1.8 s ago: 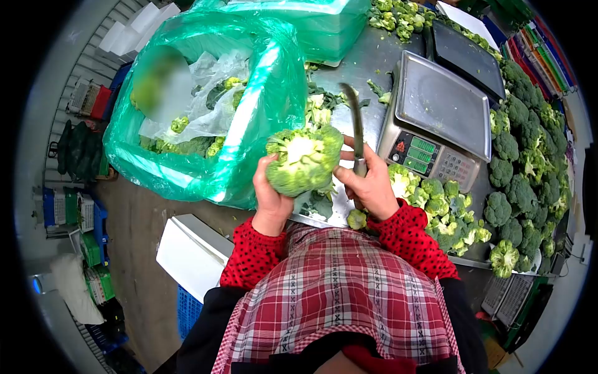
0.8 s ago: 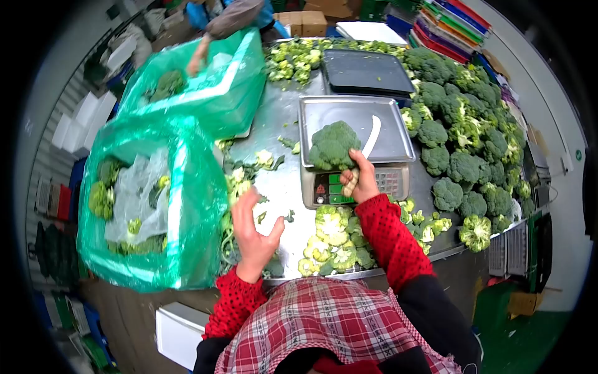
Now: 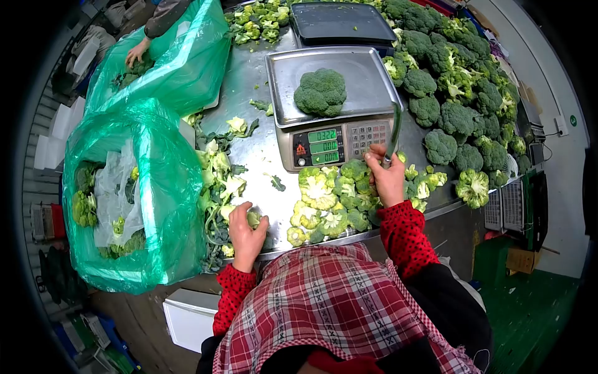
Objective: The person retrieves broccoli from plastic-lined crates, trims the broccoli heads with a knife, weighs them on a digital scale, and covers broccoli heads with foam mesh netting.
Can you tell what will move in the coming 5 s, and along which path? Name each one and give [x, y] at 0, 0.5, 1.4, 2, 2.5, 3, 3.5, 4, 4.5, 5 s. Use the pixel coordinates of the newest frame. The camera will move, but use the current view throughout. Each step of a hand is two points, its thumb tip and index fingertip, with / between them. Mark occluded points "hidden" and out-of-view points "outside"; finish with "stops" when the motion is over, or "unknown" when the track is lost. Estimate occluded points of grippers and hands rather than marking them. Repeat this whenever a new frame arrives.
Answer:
curved knife: [393, 138] [386, 111] [370, 68] [364, 106] [356, 143] [295, 201] [263, 184] [260, 227] [252, 218] [254, 214]
broccoli head: [320, 92] [321, 87] [341, 78] [487, 150] [470, 170] [449, 193] stops
broccoli head: [84, 208] [84, 208] [84, 208] [84, 208] [84, 208] [83, 201] [99, 192] [237, 231] [238, 226] [237, 221]
left hand: [263, 219]/[250, 205] [284, 183]/[281, 163] [288, 198]/[284, 185] [267, 214]/[263, 206] [93, 218]/[81, 216] [90, 211]/[70, 203] [82, 220]/[80, 210] [229, 233]/[216, 236] [231, 228]/[214, 227] [235, 222]/[211, 218]
right hand: [368, 155]/[372, 147] [312, 101]/[333, 70] [353, 82]/[362, 72] [478, 147]/[482, 150] [343, 159]/[346, 151] [288, 218]/[292, 209] [263, 207]/[259, 193] [281, 230]/[266, 223] [271, 221]/[262, 216] [274, 216]/[268, 210]

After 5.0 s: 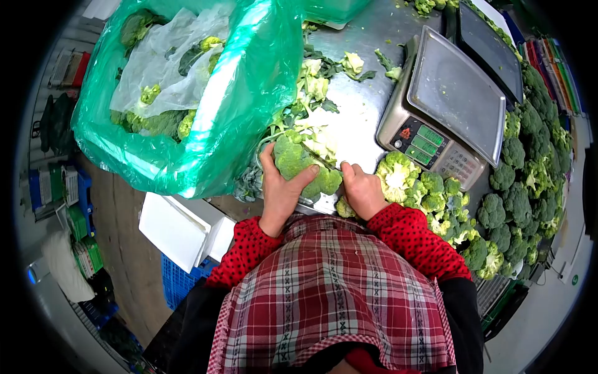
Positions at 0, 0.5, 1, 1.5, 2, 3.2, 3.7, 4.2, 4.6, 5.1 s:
curved knife: [327, 165] [335, 152] [365, 104] [368, 123] [378, 205] [414, 212] [414, 219] [424, 227] [435, 212] [501, 159]
broccoli head: [306, 163] [309, 162] [290, 168] [302, 144] [350, 187] [403, 191] [407, 197] [409, 200] [470, 117] [474, 122]
left hand: [315, 168]/[281, 143] [311, 167]/[282, 143] [278, 191]/[254, 141] [301, 183]/[262, 112] [348, 194]/[338, 149] [393, 208]/[390, 161] [396, 213]/[393, 178] [401, 210]/[387, 172] [443, 121]/[474, 124] [375, 171]/[374, 150]
right hand: [347, 181]/[346, 171] [347, 181]/[343, 173] [341, 107]/[345, 112] [342, 154]/[343, 131] [397, 221]/[399, 204] [411, 231]/[415, 230] [408, 232]/[411, 232] [420, 237]/[416, 243] [426, 229]/[425, 227] [476, 179]/[492, 159]

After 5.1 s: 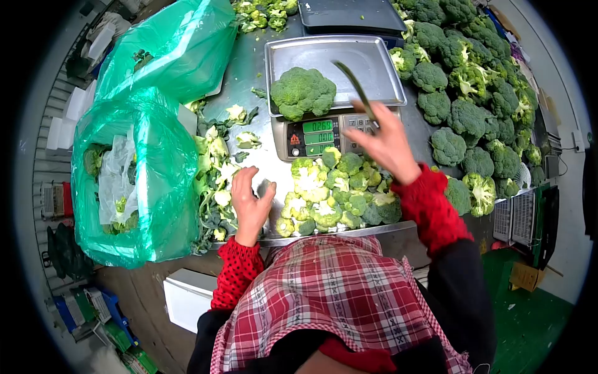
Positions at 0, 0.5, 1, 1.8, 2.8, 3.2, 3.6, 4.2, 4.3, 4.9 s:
curved knife: [361, 95] [348, 51] [352, 83] [356, 147] [217, 216] [247, 226] [256, 222] [219, 212] [213, 210] [317, 165]
broccoli head: [303, 93] [327, 73] [488, 138] hidden [485, 146] stops
broccoli head: [95, 160] [95, 160] [94, 159] [91, 157] [199, 218] [222, 234] [226, 241] [206, 243] [207, 242] [223, 138]
left hand: [271, 186]/[257, 171] [270, 198]/[259, 186] [275, 190]/[263, 175] [96, 162]/[83, 158] [178, 236]/[187, 210] [203, 245]/[202, 219] [220, 258]/[212, 236] [204, 261]/[194, 240] [205, 260]/[192, 237] [238, 165]/[221, 128]
right hand: [346, 133]/[354, 103] [337, 84]/[339, 66] [490, 148]/[490, 153] [339, 154]/[350, 144] [243, 210]/[206, 197] [268, 212]/[237, 201] [271, 216]/[248, 206] [243, 214]/[229, 199] [225, 234]/[218, 212] [299, 187]/[293, 180]

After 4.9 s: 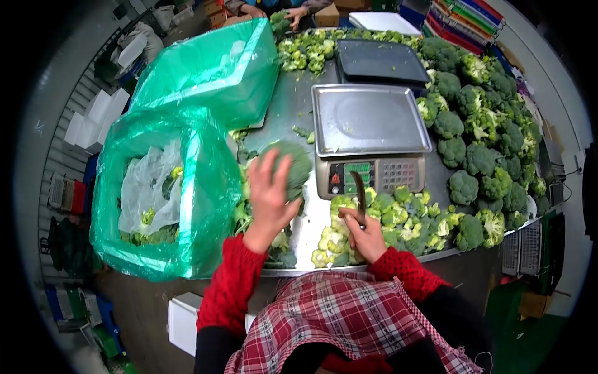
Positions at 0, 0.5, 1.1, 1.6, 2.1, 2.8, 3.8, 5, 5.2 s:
curved knife: [361, 201] [404, 221] [397, 122] [395, 114] [381, 133] [359, 164] [337, 221] [296, 214] [306, 220]
broccoli head: [285, 168] [342, 134] [342, 134] [368, 119] hidden hidden hidden hidden hidden
translucent white liner sheet: [149, 192] [149, 192] [149, 192] [149, 192] [149, 192] [145, 190] [158, 183] [140, 217] [139, 218]
left hand: [295, 195]/[290, 159] [316, 212]/[311, 185] [294, 254]/[285, 240] [311, 253]/[307, 239] [297, 244]/[291, 231] [180, 181]/[180, 177] [123, 159]/[127, 165] [119, 229]/[122, 226] [124, 226]/[124, 221]
right hand: [345, 219]/[338, 213] [385, 230]/[382, 225] [370, 146]/[382, 124] [378, 116]/[379, 115] [499, 109]/[490, 105] [340, 188]/[343, 179] [323, 241]/[331, 233] [292, 236]/[299, 227] [300, 238]/[307, 229]

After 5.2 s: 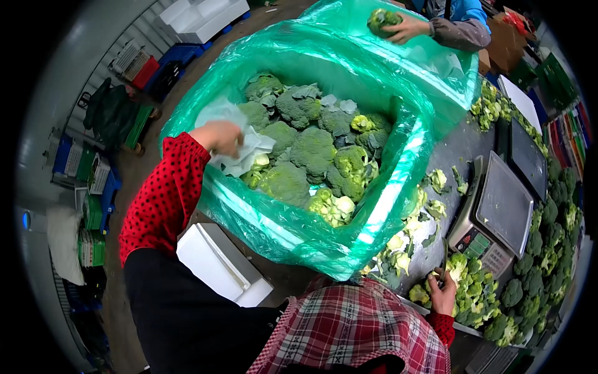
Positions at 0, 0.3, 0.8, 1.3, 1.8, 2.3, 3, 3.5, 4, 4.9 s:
curved knife: [443, 265] [442, 271] [436, 266] [427, 258] [421, 260] [416, 274] [374, 269] [416, 258] [439, 274] [417, 259]
broccoli head: [299, 105] [305, 102] [305, 98] [313, 107] [315, 105] [312, 102] [277, 133] [305, 171] [412, 255] [404, 248]
translucent white liner sheet: [234, 138] [212, 132] stops
left hand: [233, 149]/[235, 141] [310, 121]/[311, 101] [306, 120]/[309, 84] [311, 93]/[296, 81] [321, 95]/[298, 77] [318, 99]/[305, 72] [290, 138]/[257, 106] [324, 208]/[289, 160] [418, 269]/[403, 237] [414, 262]/[389, 232]
right hand: [431, 277]/[436, 271] [432, 283]/[437, 276] [427, 282]/[431, 277] [420, 271]/[424, 265] [416, 277]/[418, 269] [411, 274]/[418, 270] [380, 278]/[382, 270] [414, 282]/[413, 277] [438, 284]/[445, 271] [427, 276]/[429, 271]

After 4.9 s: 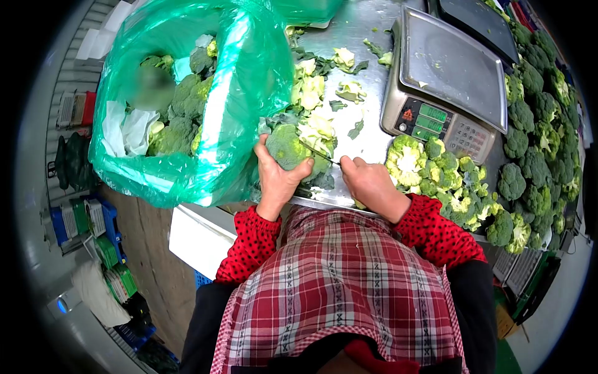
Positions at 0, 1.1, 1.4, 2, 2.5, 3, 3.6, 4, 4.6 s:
curved knife: [325, 156] [348, 143] [354, 139] [440, 228] [475, 275] [375, 369] hidden hidden hidden
broccoli head: [298, 148] [328, 149] [316, 150] [368, 140] hidden hidden hidden hidden [451, 305]
large white woven sack: [433, 328] [433, 328] [433, 328] [433, 328] [433, 328] [433, 328] [412, 348] [457, 364] hidden
left hand: [311, 161]/[269, 136] [311, 136]/[290, 124] [294, 151]/[283, 126] [330, 156]/[324, 109] [448, 213]/[466, 193] [448, 318]/[457, 310] [438, 331]/[439, 327] [481, 348]/[484, 344] unknown
right hand: [349, 174]/[348, 167] [350, 167]/[348, 157] [360, 158]/[361, 162] [368, 183]/[374, 170] [460, 281]/[464, 278] [382, 361]/[375, 361] [384, 352]/[384, 348] outside unknown

